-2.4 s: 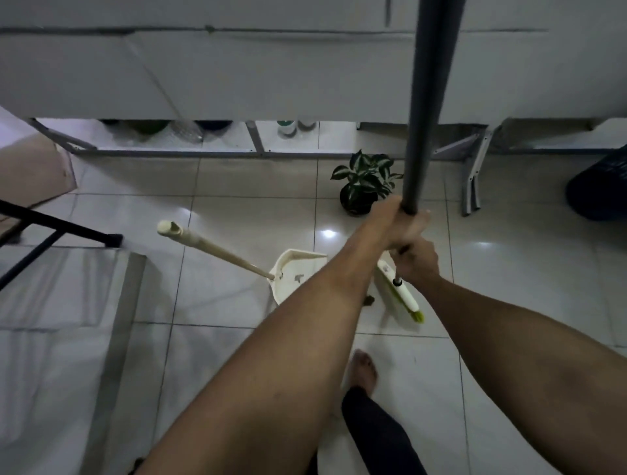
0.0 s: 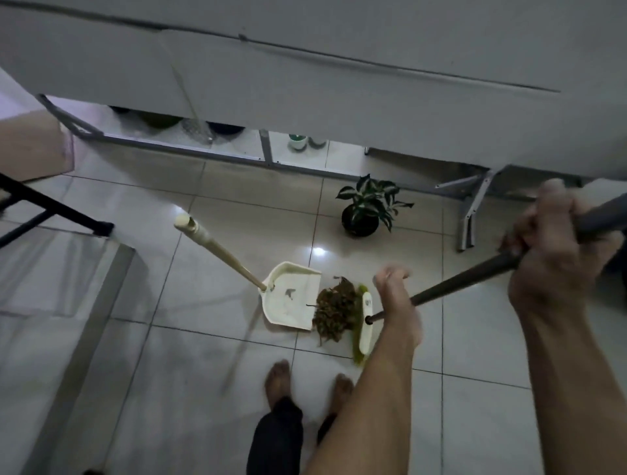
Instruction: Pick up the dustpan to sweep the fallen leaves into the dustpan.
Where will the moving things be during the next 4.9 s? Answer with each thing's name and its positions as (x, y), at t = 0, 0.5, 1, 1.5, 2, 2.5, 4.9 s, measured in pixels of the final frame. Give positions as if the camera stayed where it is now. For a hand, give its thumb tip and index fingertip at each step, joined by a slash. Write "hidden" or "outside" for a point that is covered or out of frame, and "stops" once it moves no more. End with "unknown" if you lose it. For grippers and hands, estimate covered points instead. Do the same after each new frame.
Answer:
broom with gray handle and green bristles: hidden hidden (409, 283) (387, 276) (394, 241) (388, 214) (379, 275)
pile of dry fallen leaves: hidden (338, 310) (338, 310) (311, 309) (294, 307) (292, 293) (227, 327)

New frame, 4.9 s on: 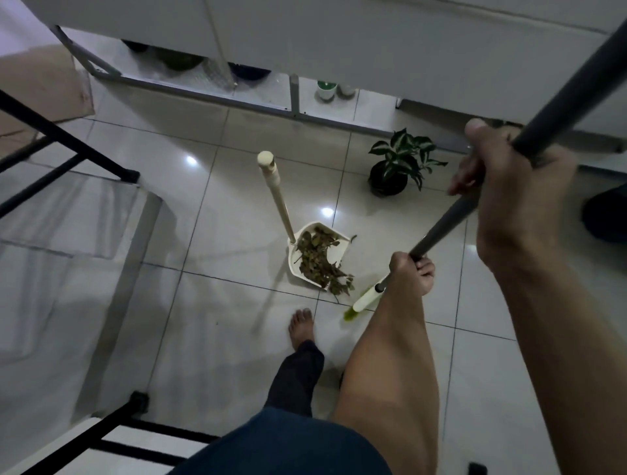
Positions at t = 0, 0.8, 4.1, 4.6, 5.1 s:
broom with gray handle and green bristles: (446, 223) (395, 218) (384, 195) (379, 200) (447, 178)
pile of dry fallen leaves: (320, 260) (313, 250) (340, 339) stops
left hand: (410, 261)/(422, 255) (373, 243)/(380, 238) unknown
right hand: (485, 121)/(482, 159) (428, 123)/(420, 164) (369, 218)/(375, 220) (363, 211)/(366, 218) (421, 180)/(425, 196)

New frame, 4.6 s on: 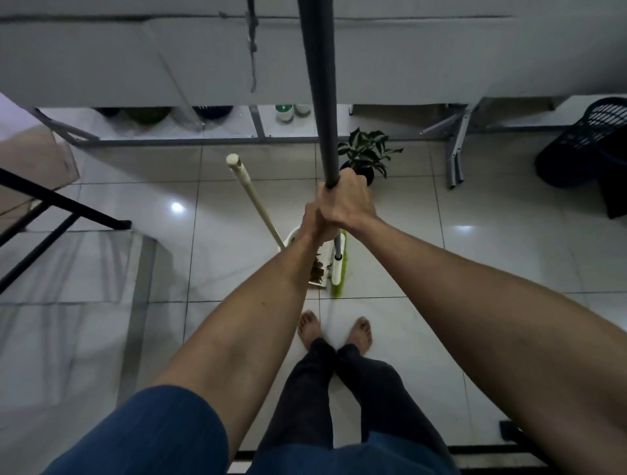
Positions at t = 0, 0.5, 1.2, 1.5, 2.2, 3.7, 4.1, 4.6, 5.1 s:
broom with gray handle and green bristles: (331, 174) (371, 141) (407, 152) (386, 159) (325, 172) (297, 174) (319, 130) (320, 177) (287, 182)
cream long-handled dustpan: (296, 241) (296, 241) (298, 246) (277, 252) (268, 256) (250, 268) stops
pile of dry fallen leaves: (316, 270) (316, 270) (299, 240) (277, 249) (263, 256) (236, 269) stops
right hand: (321, 186)/(325, 191) (354, 148)/(359, 159) (387, 157)/(395, 167) (369, 167)/(374, 176) (310, 177)/(313, 189) (282, 174)/(292, 184) (300, 135)/(306, 151) (305, 181)/(309, 193) (273, 184)/(277, 200)

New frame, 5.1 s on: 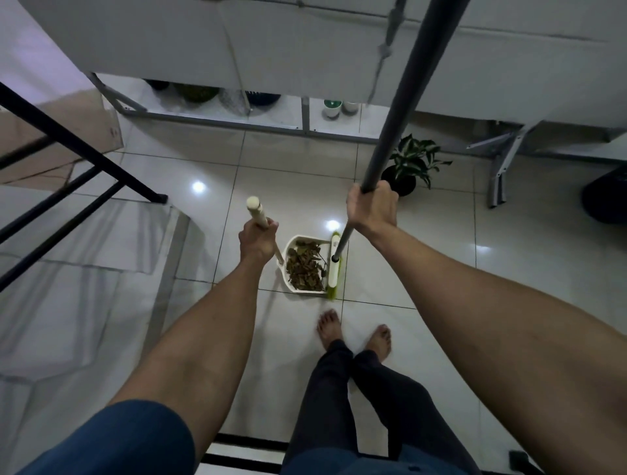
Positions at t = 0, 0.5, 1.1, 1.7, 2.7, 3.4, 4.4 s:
broom with gray handle and green bristles: (369, 183) (424, 147) (465, 152) (504, 150) (542, 170) (458, 184) (532, 170)
cream long-handled dustpan: (301, 264) (301, 267) (298, 266) (346, 253) (357, 253) (352, 262) (389, 255)
pile of dry fallen leaves: (306, 265) (305, 268) (305, 267) (352, 256) (358, 254) (357, 264) (391, 257)
left hand: (274, 222)/(275, 225) (273, 223)/(273, 226) (197, 237)/(196, 237) (249, 225)/(250, 227) (334, 219)/(330, 226) (331, 216)/(325, 220) (367, 198)/(359, 209)
right hand: (354, 183)/(355, 199) (399, 151)/(396, 164) (442, 152)/(439, 165) (474, 155)/(469, 172) (515, 180)/(506, 193) (437, 190)/(433, 204) (512, 174)/(507, 191)

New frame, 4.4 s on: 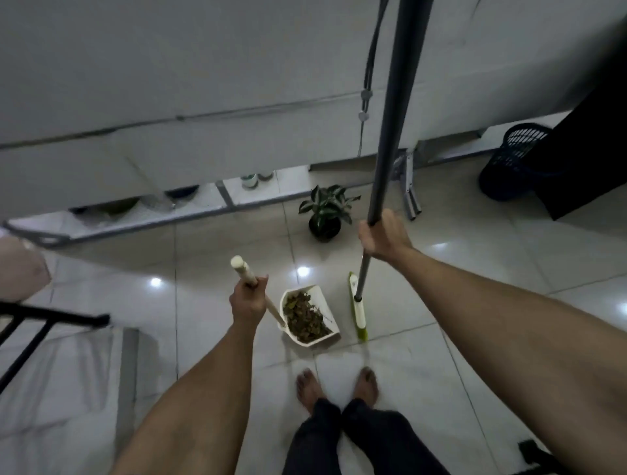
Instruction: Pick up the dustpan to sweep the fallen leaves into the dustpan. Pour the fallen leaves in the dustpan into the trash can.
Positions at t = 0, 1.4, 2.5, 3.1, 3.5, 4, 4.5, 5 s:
broom with gray handle and green bristles: (374, 215) outside outside outside outside outside outside outside
cream long-handled dustpan: (303, 316) outside outside outside outside outside outside outside
pile of dry fallen leaves: (305, 317) outside outside outside outside outside outside hidden
left hand: (265, 274)/(264, 284) outside/(604, 26) outside outside outside outside outside outside
right hand: (361, 223)/(366, 236) outside outside outside outside outside outside outside

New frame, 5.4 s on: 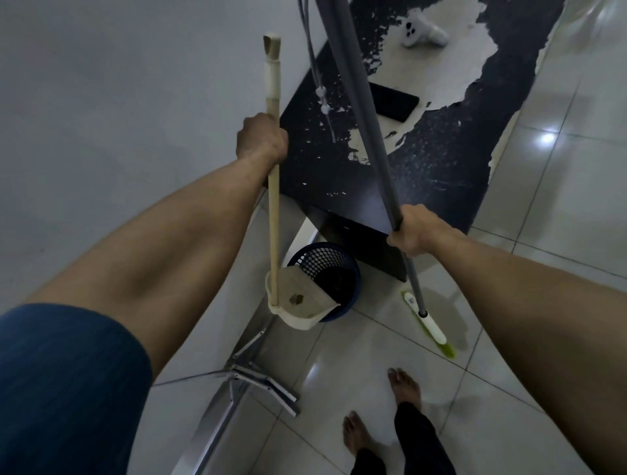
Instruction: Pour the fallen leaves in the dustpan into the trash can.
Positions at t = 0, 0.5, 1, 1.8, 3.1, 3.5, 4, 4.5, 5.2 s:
broom with gray handle and green bristles: (395, 215) (395, 202) (356, 162) (316, 157) (259, 190) (245, 151) (224, 152) (194, 280) (190, 323)
cream long-handled dustpan: (296, 299) (286, 299) (278, 321) (278, 319) (289, 338) (283, 339) (268, 385) (240, 445) (203, 392)
left hand: (272, 133)/(270, 137) (173, 177)/(168, 184) (187, 185)/(185, 200) (213, 187)/(206, 196) (198, 207)/(191, 215) (191, 212)/(188, 224) (123, 228)/(115, 239) (118, 338)/(110, 344) (166, 354)/(164, 352)
right hand: (388, 238)/(393, 227) (393, 230)/(397, 225) (354, 198)/(360, 190) (275, 112)/(287, 110) (234, 176)/(228, 157) (225, 146)/(218, 120) (189, 140)/(201, 127) (200, 301)/(199, 291) (203, 351)/(197, 346)

